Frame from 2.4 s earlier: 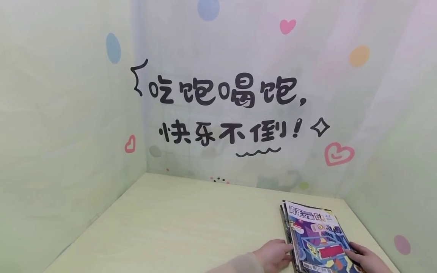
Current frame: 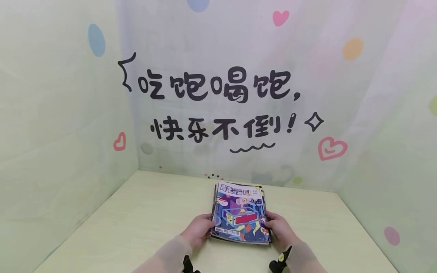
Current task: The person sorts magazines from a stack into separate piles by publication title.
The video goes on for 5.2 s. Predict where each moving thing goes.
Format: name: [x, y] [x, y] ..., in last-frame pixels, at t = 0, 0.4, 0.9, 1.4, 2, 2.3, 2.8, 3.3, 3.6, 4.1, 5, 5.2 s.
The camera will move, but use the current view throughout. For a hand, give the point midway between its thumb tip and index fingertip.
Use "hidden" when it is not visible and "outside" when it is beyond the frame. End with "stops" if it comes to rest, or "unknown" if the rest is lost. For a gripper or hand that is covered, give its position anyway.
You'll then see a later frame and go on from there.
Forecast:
blue-purple cartoon-cover magazine: [240, 212] [231, 205] [227, 204] [228, 204] [228, 204] [229, 208] [229, 213] [229, 214] [229, 215] [238, 209] [283, 209] [283, 208]
stack of magazines: [240, 214] [231, 208] [227, 206] stops
left hand: [209, 218] [200, 213] [197, 212] [196, 212] [197, 216] [198, 219] [197, 223] [196, 223] [197, 223] [206, 221] [261, 223] [264, 225]
right hand: [257, 216] [248, 210] [245, 209] [243, 214] [245, 218] [247, 221] [247, 227] [248, 229] [247, 230] [257, 228] [304, 225] [304, 224]

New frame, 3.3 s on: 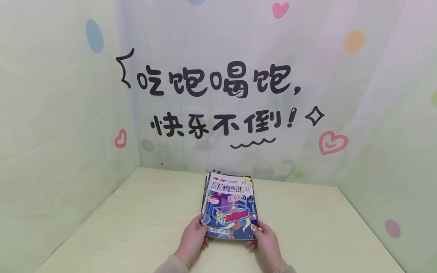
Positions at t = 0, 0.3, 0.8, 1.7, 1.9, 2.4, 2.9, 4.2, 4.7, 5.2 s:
blue-purple cartoon-cover magazine: [230, 209] [230, 209] [240, 204] [286, 201] [286, 200] [284, 200] [285, 203] stops
left hand: [198, 219] [198, 219] [207, 216] [262, 217] [265, 219] [262, 219] [251, 212] [198, 214] stops
right hand: [249, 224] [249, 225] [258, 223] [305, 220] [305, 218] [307, 220] [282, 209] [246, 218] stops

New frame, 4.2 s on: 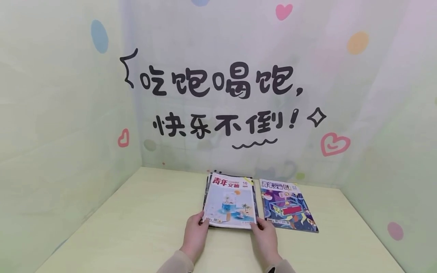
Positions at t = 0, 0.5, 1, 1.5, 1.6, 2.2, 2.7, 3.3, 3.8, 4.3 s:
white magazine with red title: [230, 199] [230, 199] [230, 201] [231, 201] [230, 201] [231, 205] [231, 205] [232, 207] [241, 204] [273, 203]
left hand: [199, 214] [199, 215] [200, 216] [200, 218] [200, 218] [199, 218] [200, 219] [201, 221] [211, 217] [243, 215]
right hand: [247, 219] [247, 219] [248, 219] [247, 222] [247, 222] [247, 224] [249, 224] [250, 227] [259, 223] [293, 224]

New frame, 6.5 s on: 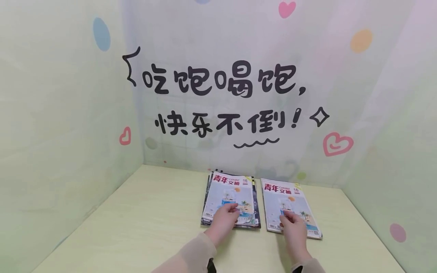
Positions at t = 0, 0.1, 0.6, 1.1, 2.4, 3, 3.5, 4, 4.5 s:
white magazine with red title: [229, 197] [229, 197] [229, 197] [224, 200] [228, 197] [228, 200] [227, 202] [228, 205] [229, 207]
left hand: [232, 207] [225, 205] [200, 207] [198, 212] [198, 216] stops
right hand: [275, 213] [270, 212] [251, 214] [247, 218] [247, 221] stops

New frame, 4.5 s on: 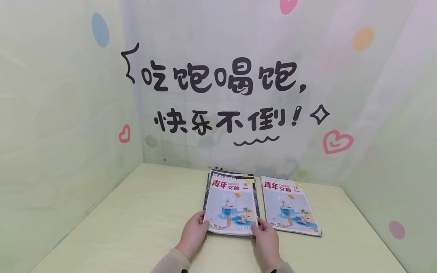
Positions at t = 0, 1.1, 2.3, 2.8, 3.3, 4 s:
white magazine with red title: [231, 205] [233, 204] [282, 203] [290, 211] stops
left hand: [199, 215] [201, 216] [254, 215] [264, 226] [266, 229] [257, 228]
right hand: [247, 221] [250, 223] [302, 225] [313, 230] [313, 232] [306, 218]

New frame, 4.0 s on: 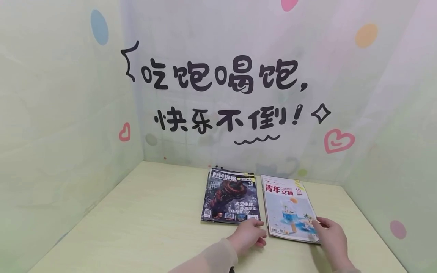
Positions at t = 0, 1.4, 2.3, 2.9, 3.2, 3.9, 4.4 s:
left hand: [257, 227] [197, 212] stops
right hand: [306, 218] [250, 222] stops

